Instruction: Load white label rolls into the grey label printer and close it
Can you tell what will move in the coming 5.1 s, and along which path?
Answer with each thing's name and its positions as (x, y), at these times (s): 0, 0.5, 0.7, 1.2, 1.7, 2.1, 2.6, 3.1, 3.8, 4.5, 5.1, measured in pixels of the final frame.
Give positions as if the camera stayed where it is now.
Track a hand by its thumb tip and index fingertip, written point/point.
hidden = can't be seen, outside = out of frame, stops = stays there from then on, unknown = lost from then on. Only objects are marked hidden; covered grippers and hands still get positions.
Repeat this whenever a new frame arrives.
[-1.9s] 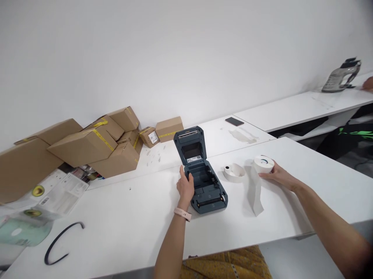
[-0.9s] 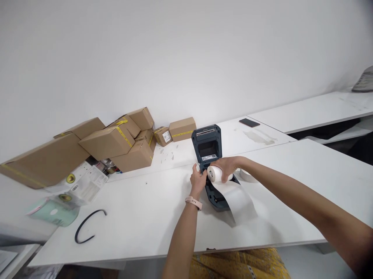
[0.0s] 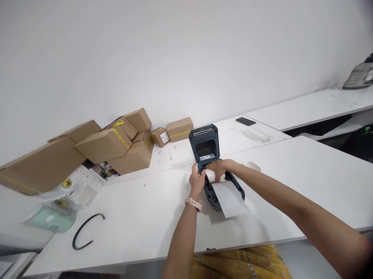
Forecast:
grey label printer: (214, 184) (214, 184) (214, 184) (214, 184) (214, 184) (217, 178) (219, 178) stops
left hand: (204, 170)/(196, 163) (205, 171)/(196, 163) (205, 171)/(198, 164) (205, 171)/(203, 165) (191, 155)/(185, 152) (194, 136)/(191, 132) (211, 187)/(202, 175) unknown
right hand: (219, 184)/(207, 172) (216, 183)/(205, 173) (217, 183)/(206, 173) (216, 183)/(205, 171) (230, 126)/(225, 124) (221, 127)/(210, 130) (240, 174)/(228, 169) (237, 179)/(235, 173) (237, 181)/(233, 175) (237, 182)/(232, 175) (256, 195)/(240, 188)

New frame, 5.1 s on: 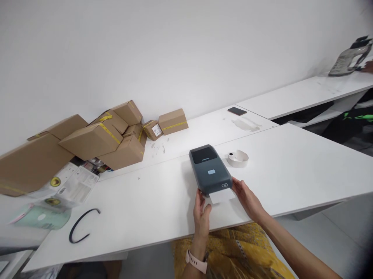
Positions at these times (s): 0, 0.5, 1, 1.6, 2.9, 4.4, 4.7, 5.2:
left hand: (210, 203)/(200, 190) (210, 187)/(198, 170) (214, 195)/(195, 178) (192, 193)/(194, 180) (188, 189)/(195, 181) (197, 195)/(198, 192) (214, 198)/(218, 202) (238, 217)/(237, 208)
right hand: (241, 181)/(228, 176) (234, 194)/(231, 182) (223, 185)/(216, 175) (241, 171)/(227, 164) (239, 176)/(227, 170) (239, 173)/(231, 168) (221, 177)/(211, 174) (221, 175)/(211, 173)

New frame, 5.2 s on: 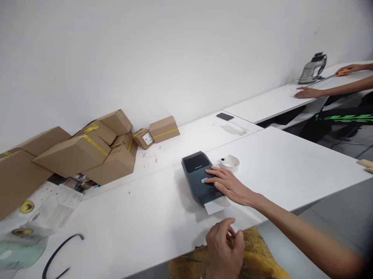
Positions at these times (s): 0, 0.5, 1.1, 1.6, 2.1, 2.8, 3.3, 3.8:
left hand: (236, 228)/(234, 218) (210, 208)/(217, 207) (226, 226)/(230, 226) (199, 216)/(197, 209) (194, 206)/(191, 197) (191, 201)/(187, 190) (205, 204)/(188, 189) (194, 193)/(184, 181)
right hand: (215, 184)/(205, 182) (216, 183)/(205, 182) (218, 184)/(206, 182) (215, 186)/(205, 182) (214, 186)/(204, 182) (213, 191)/(205, 165) (216, 198)/(211, 167) (218, 179)/(215, 162)

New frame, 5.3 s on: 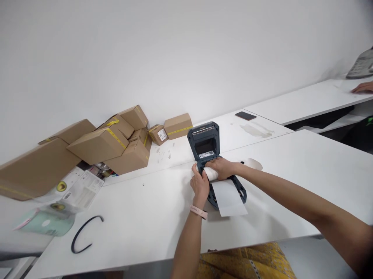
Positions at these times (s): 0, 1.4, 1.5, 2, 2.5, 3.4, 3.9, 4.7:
large white label roll: (213, 173) (293, 167) (290, 167) (287, 170) stops
small white label roll: (242, 164) (242, 164) (242, 164) (242, 164) (242, 163) (214, 173) (216, 173) (217, 175)
left hand: (203, 172)/(197, 165) (205, 169)/(197, 162) (205, 169)/(197, 163) (205, 170)/(197, 163) (204, 171)/(196, 163) (203, 173)/(196, 164) (206, 173)/(197, 164) (226, 192)/(223, 183)
right hand: (219, 178)/(208, 168) (291, 177)/(286, 160) (290, 177)/(285, 160) (253, 158)/(250, 157) (246, 166)/(239, 163) (218, 175)/(214, 174) (214, 176)/(213, 172) (234, 187)/(222, 185)

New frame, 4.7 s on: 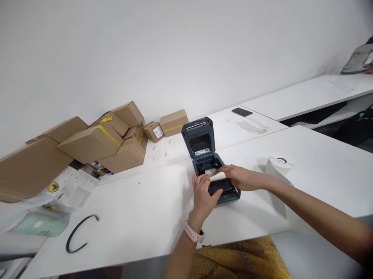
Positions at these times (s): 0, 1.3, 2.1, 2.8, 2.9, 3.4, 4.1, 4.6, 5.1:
left hand: (219, 189)/(217, 181) (223, 205)/(229, 202) (206, 190)/(194, 181) (203, 206)/(201, 198) (208, 216)/(205, 208) (220, 197)/(219, 191) (222, 196)/(218, 183) stops
right hand: (227, 184)/(215, 183) (230, 171)/(218, 162) (235, 180)/(234, 169) (251, 187)/(242, 180) (251, 196)/(246, 188) (236, 206)/(231, 206) (236, 208)/(228, 208) (236, 209)/(228, 207) (237, 213)/(229, 210)

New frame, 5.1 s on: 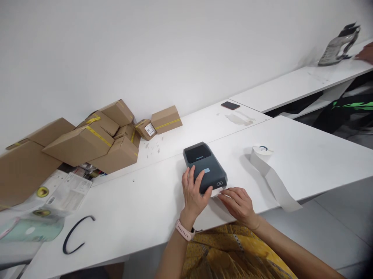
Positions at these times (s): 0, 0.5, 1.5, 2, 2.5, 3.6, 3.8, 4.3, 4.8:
small white label roll: hidden hidden hidden (197, 162) (197, 162) (195, 161) (210, 148) (226, 148) (226, 150)
left hand: (209, 186)/(205, 172) (203, 185)/(188, 173) (206, 189)/(186, 177) (193, 166)/(180, 156) (197, 170)/(184, 157) (190, 163)/(178, 153) (188, 160)/(178, 154) (189, 160)/(181, 153) (189, 160)/(181, 153)
right hand: (224, 198)/(217, 196) (223, 174)/(220, 165) (210, 164)/(210, 152) (204, 136)/(200, 128) (190, 109)/(190, 116) (202, 161)/(200, 161) (210, 153)/(206, 149) (225, 149)/(225, 144) (230, 143)/(227, 134)

